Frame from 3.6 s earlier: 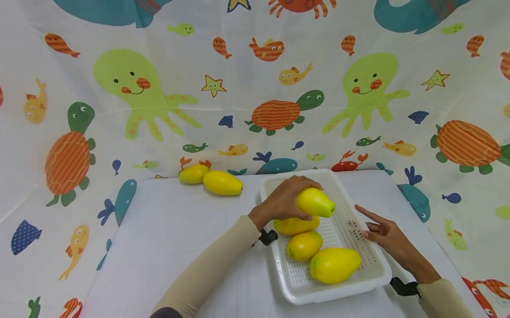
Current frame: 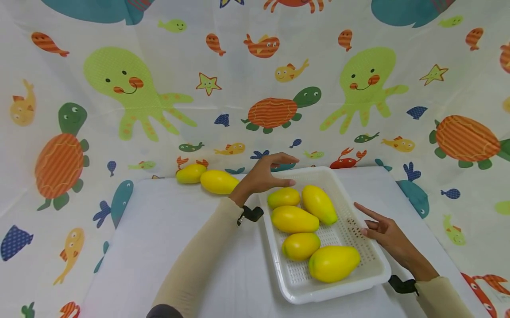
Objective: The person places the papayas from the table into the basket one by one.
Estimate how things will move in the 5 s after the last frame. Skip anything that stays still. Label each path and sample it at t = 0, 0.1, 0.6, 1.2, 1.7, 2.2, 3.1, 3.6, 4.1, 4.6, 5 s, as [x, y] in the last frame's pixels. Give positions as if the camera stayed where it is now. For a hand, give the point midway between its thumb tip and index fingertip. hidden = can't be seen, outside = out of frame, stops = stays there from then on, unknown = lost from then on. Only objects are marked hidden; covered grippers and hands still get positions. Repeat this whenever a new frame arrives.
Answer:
large yellow papaya: [220, 183] [220, 183] [220, 183] [220, 183] [224, 185] [228, 190] [228, 185] [241, 183] [261, 184] [283, 191] [303, 199]
left hand: [292, 172] [285, 170] [251, 165] [228, 171] [227, 181] [228, 189] [226, 185] [240, 182] [261, 183] [284, 190] [301, 200]

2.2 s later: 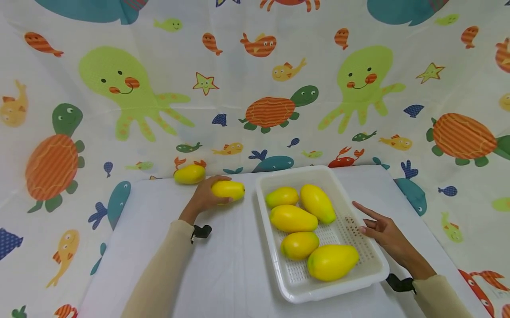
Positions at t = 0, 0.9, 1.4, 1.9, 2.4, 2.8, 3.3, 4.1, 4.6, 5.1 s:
large yellow papaya: [226, 191] [227, 186] [239, 183] [259, 184] [282, 191] [301, 198] [325, 207] [345, 231] [340, 232] [334, 230]
left hand: [227, 190] [224, 186] [238, 182] [260, 183] [282, 190] [299, 200] [325, 209] [347, 233] [344, 233] [338, 223]

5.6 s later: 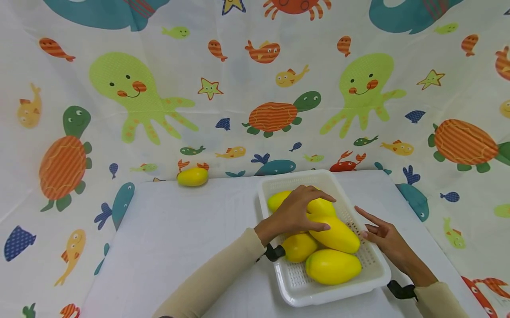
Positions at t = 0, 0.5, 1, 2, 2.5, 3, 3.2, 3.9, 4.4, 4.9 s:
small yellow papaya: [192, 178] [192, 178] [192, 178] [192, 178] [194, 174] [193, 177] [196, 185] [203, 195] [214, 198] [237, 206]
left hand: [328, 215] [303, 195] [260, 178] [208, 167] [200, 170] [200, 173] [202, 181] [208, 192] [220, 194] [244, 204]

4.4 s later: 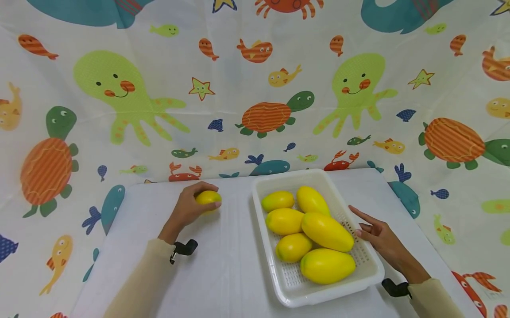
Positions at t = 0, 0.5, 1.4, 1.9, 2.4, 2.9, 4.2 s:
small yellow papaya: [207, 201] [231, 209] [280, 243] [297, 260] [297, 267] [296, 275] [295, 276]
left hand: [213, 197] [239, 206] [285, 236] [301, 253] [303, 260] [299, 259] [268, 234]

